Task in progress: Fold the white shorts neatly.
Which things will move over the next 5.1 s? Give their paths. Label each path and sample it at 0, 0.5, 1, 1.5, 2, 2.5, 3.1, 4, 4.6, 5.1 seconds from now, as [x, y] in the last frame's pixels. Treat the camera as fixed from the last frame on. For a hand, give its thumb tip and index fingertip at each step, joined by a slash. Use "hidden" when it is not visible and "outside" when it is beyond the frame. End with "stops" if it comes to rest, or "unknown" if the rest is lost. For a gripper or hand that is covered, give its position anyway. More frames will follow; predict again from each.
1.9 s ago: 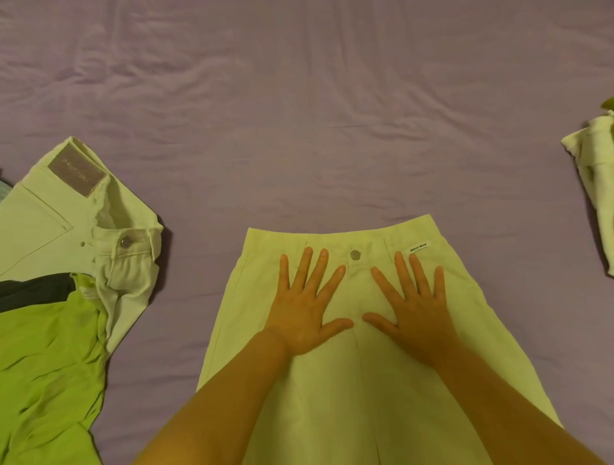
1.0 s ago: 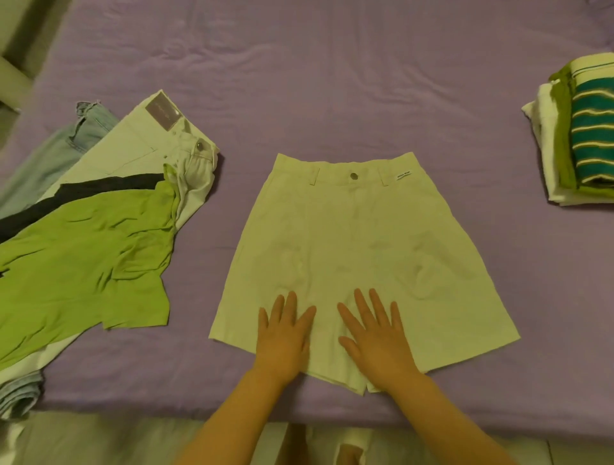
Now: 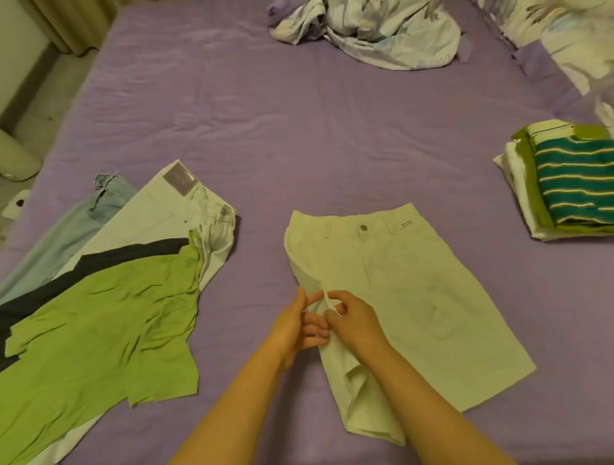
white shorts: [393, 312] [413, 313] [423, 318] [420, 313] [425, 312] [450, 307] [445, 313] [421, 306] [431, 314] [431, 297]
left hand: [304, 287]/[325, 295] [389, 281]/[372, 262] [402, 302]/[374, 280] [409, 317]/[375, 299] [408, 346]/[412, 355] [438, 365]/[435, 349] [401, 372]/[399, 379] [370, 378]/[364, 360] [398, 299]/[380, 295] [405, 247]/[386, 240]
right hand: [327, 308]/[326, 291] [484, 297]/[472, 289] [508, 317]/[499, 317] [480, 327]/[473, 301] [498, 347]/[487, 322] [467, 375]/[459, 364] [425, 396]/[421, 395] [498, 334]/[503, 329] [478, 299]/[481, 298] [456, 246]/[461, 245]

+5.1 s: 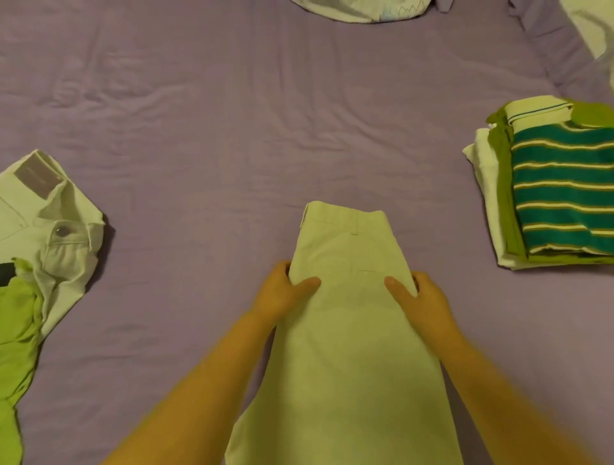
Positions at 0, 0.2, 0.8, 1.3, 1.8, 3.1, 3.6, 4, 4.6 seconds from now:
white shorts: [353, 340] [351, 340] [339, 337] [360, 396] [351, 419] [354, 418] [368, 442] outside outside
left hand: [318, 277]/[300, 264] [324, 246]/[309, 238] [325, 218]/[324, 217] [365, 306]/[363, 314] [310, 450]/[293, 394] [347, 391]/[330, 344] [321, 405]/[301, 393] [431, 454]/[394, 421] outside
right hand: [386, 278]/[396, 273] [376, 254]/[388, 237] [342, 283]/[354, 253] [418, 241]/[406, 233] [413, 426]/[420, 391] [386, 382]/[396, 341] [429, 433]/[439, 420] outside unknown

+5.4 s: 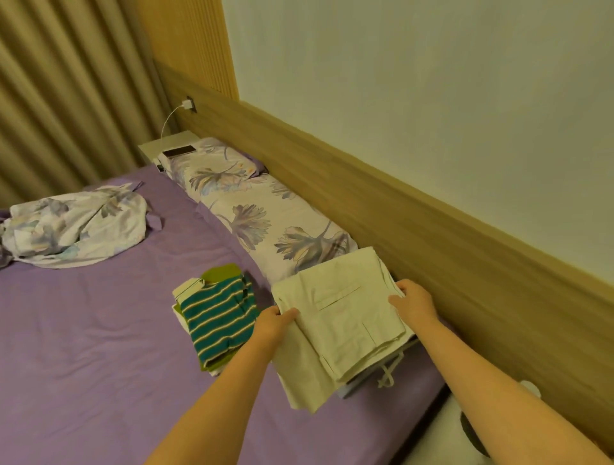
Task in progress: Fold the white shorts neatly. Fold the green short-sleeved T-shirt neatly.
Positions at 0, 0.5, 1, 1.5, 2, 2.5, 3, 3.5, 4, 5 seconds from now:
white shorts: [341, 321] [363, 309] [351, 321] [351, 321] [351, 321] hidden hidden hidden hidden hidden
left hand: [296, 307]/[293, 315] [325, 297]/[322, 301] [318, 322]/[317, 325] [238, 414]/[233, 414] outside unknown
right hand: [391, 296]/[393, 288] [406, 288]/[403, 284] [364, 301]/[358, 291] [266, 373]/[261, 369] outside outside unknown

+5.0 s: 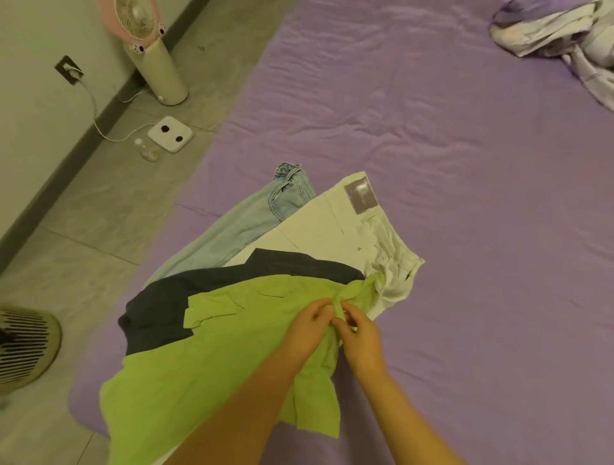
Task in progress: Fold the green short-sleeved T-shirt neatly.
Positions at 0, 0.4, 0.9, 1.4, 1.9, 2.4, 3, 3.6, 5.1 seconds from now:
green short-sleeved T-shirt: [235, 355] [247, 362] outside hidden hidden hidden hidden hidden hidden
left hand: [329, 308]/[329, 300] [308, 275]/[320, 280] unknown
right hand: [334, 319]/[337, 302] [325, 303]/[338, 276] unknown

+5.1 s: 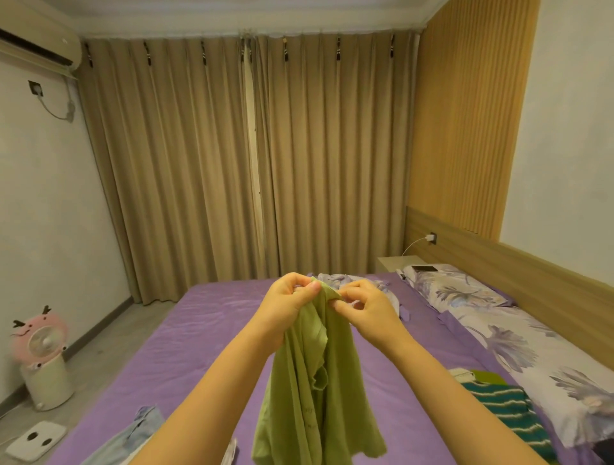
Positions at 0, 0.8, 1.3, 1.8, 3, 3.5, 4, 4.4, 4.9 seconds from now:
green short-sleeved T-shirt: [315, 393] [307, 408] [284, 397] [269, 412] outside outside outside outside [338, 461]
left hand: [318, 282]/[317, 287] [216, 298]/[213, 305] [198, 260]/[202, 266] [167, 283]/[169, 290] [264, 412]/[265, 419] [278, 409]/[281, 410] [300, 392]/[295, 384] [362, 417]/[361, 408] [371, 405]/[363, 394]
right hand: [331, 301]/[327, 301] [384, 269]/[381, 271] [398, 286]/[390, 287] [399, 282]/[392, 280] [400, 404]/[402, 413] [386, 404]/[386, 411] [365, 395]/[365, 390] [386, 438]/[391, 424] [402, 421]/[406, 424]

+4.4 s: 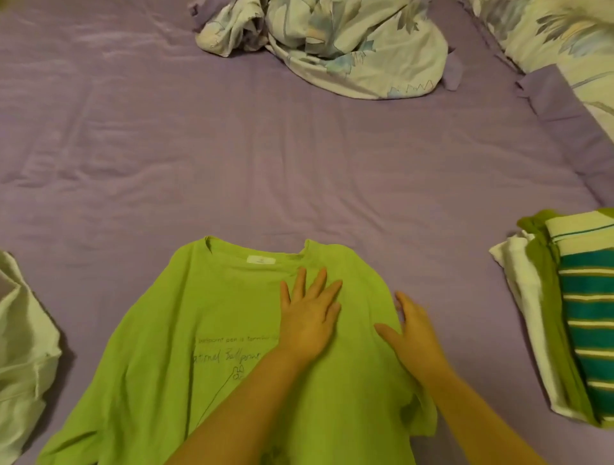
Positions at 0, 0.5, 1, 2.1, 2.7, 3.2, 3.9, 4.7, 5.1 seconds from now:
green short-sleeved T-shirt: [259, 393] [277, 382] [272, 384] [285, 376] [295, 386] [283, 389] [283, 389] [288, 371] [263, 379]
left hand: [336, 297]/[337, 273] [357, 268]/[344, 243] [391, 294]/[393, 281] [408, 276]/[392, 265] [406, 265]/[399, 247] [385, 332]/[374, 294] [236, 248]/[229, 235] [171, 315]/[154, 285] [122, 366]/[107, 363]
right hand: [378, 329]/[391, 300] [420, 315]/[425, 315] [446, 358]/[451, 348] [472, 336]/[478, 336] [461, 341]/[504, 313] [469, 370]/[469, 335] [346, 252]/[354, 236] [202, 343]/[219, 313] [124, 328]/[115, 301]

